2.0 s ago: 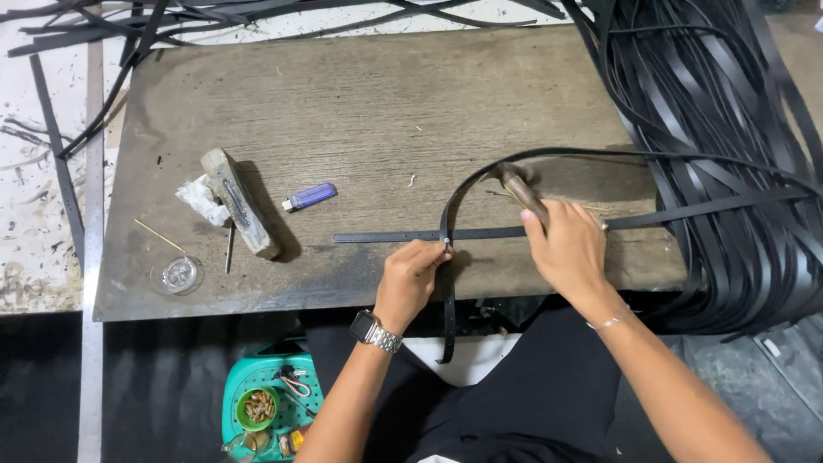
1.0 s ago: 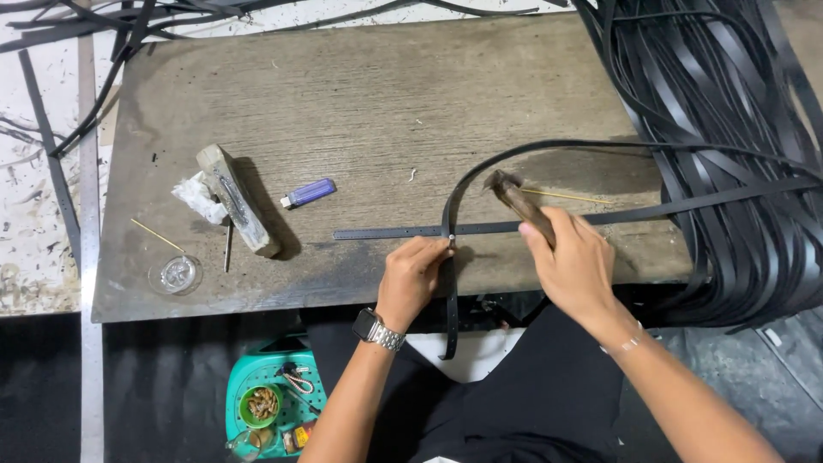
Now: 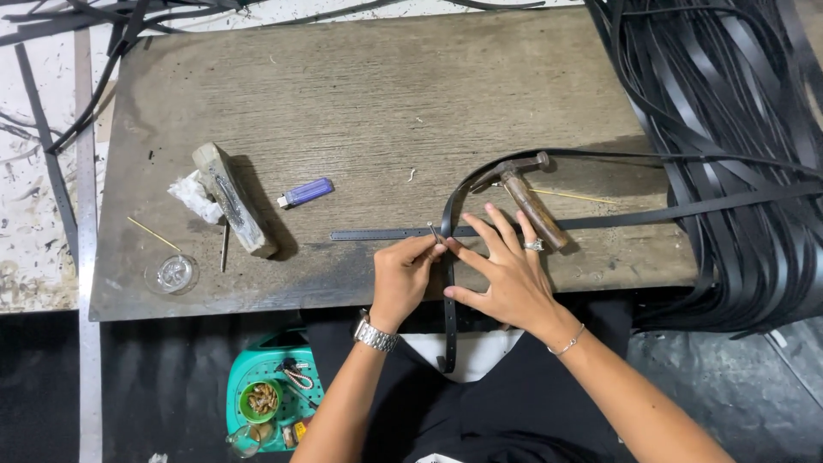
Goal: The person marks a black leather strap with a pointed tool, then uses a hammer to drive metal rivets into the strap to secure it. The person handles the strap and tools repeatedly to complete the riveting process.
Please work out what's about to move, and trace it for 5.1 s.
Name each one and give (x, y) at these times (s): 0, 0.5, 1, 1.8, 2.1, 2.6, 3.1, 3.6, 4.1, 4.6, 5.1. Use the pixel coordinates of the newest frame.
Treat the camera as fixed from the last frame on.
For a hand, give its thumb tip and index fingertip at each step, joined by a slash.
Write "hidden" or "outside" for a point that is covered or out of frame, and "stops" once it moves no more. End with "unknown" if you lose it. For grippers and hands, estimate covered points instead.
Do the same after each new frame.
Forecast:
hammer with wooden handle: (523, 194) (523, 194) (533, 193) (509, 250) (523, 210) (536, 185) stops
black leather strap with punched holes: (568, 153) (569, 154) (566, 151) (571, 153) (577, 153) (573, 145) (579, 146) (583, 113) (614, 105) (659, 86) (672, 70)
thin metal punch tool: (436, 234) (440, 236) (449, 242) (451, 245) (451, 245) (418, 235) (385, 224) (405, 243) (398, 248) stops
left hand: (441, 246)/(445, 240) (442, 247)/(449, 239) (444, 252)/(451, 245) (442, 252)/(452, 245) (444, 251)/(452, 247) (441, 245)/(446, 241) (390, 234)/(396, 231) (398, 246)/(402, 233) (442, 253)/(460, 212) (493, 252)/(506, 211) (498, 263)/(514, 242)
right hand: (441, 292)/(445, 245) (442, 291)/(447, 245) (523, 209)/(557, 171) (514, 276)/(519, 255) (524, 236)/(541, 216) (444, 269)/(444, 229) (461, 260)/(449, 235) (470, 227)/(458, 187) (506, 181)/(486, 140) (556, 120)/(526, 68) (585, 65)/(555, 9)

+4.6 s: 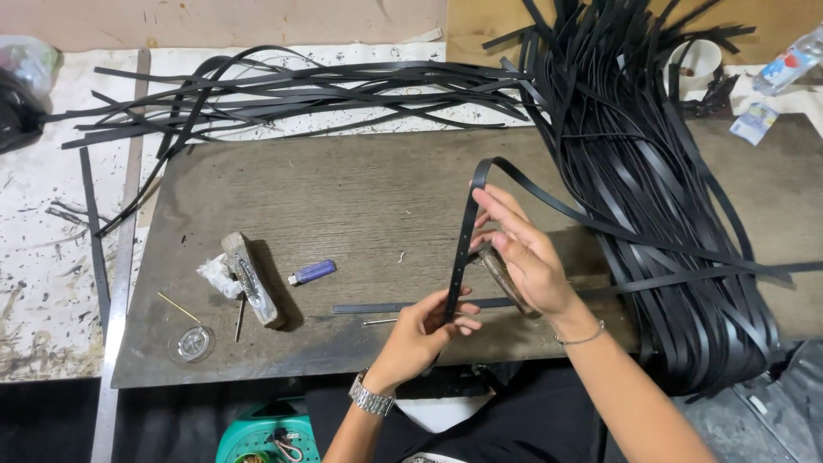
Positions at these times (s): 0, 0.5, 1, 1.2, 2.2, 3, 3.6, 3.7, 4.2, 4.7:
black leather strap with punched holes: (566, 211) (574, 201) (552, 226) (559, 236) (503, 231) (497, 229) (437, 190) (422, 157) (358, 40) hidden
left hand: (461, 325)/(471, 292) (467, 334)/(480, 316) (414, 231)/(468, 224) (464, 223)/(468, 217) (450, 223)/(434, 205) (447, 219)/(441, 196) (323, 135)/(346, 133) (281, 101)/(300, 96) (227, 24)/(238, 39) (418, 298)/(416, 285)
right hand: (497, 234)/(478, 196) (513, 200)/(493, 162) (460, 257)/(452, 223) (462, 273)/(468, 236) (476, 303)/(450, 298) (468, 312)/(440, 295) (556, 225)/(552, 214) (569, 191)/(563, 184) (472, 57)/(487, 22) (504, 294)/(508, 270)

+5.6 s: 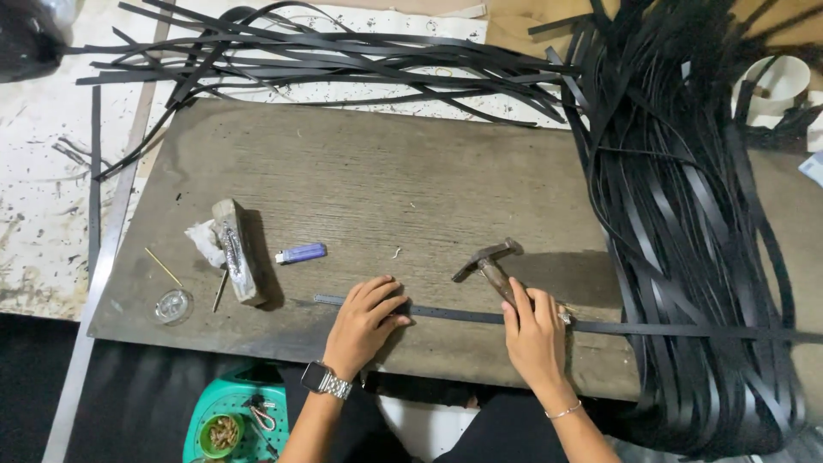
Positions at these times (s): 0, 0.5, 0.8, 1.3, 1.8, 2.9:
hammer with wooden handle: (499, 279) (502, 275) (520, 277) (518, 275) stops
left hand: (409, 319)/(404, 299) (408, 323)/(405, 304) (380, 309)/(390, 297) (381, 317)/(382, 309) (382, 318)/(382, 307) (381, 321)/(380, 319)
right hand: (507, 305)/(512, 281) (511, 294)/(520, 275) (524, 291)/(536, 274) (524, 296)/(545, 277) (493, 317)/(492, 315) (456, 322)/(466, 295)

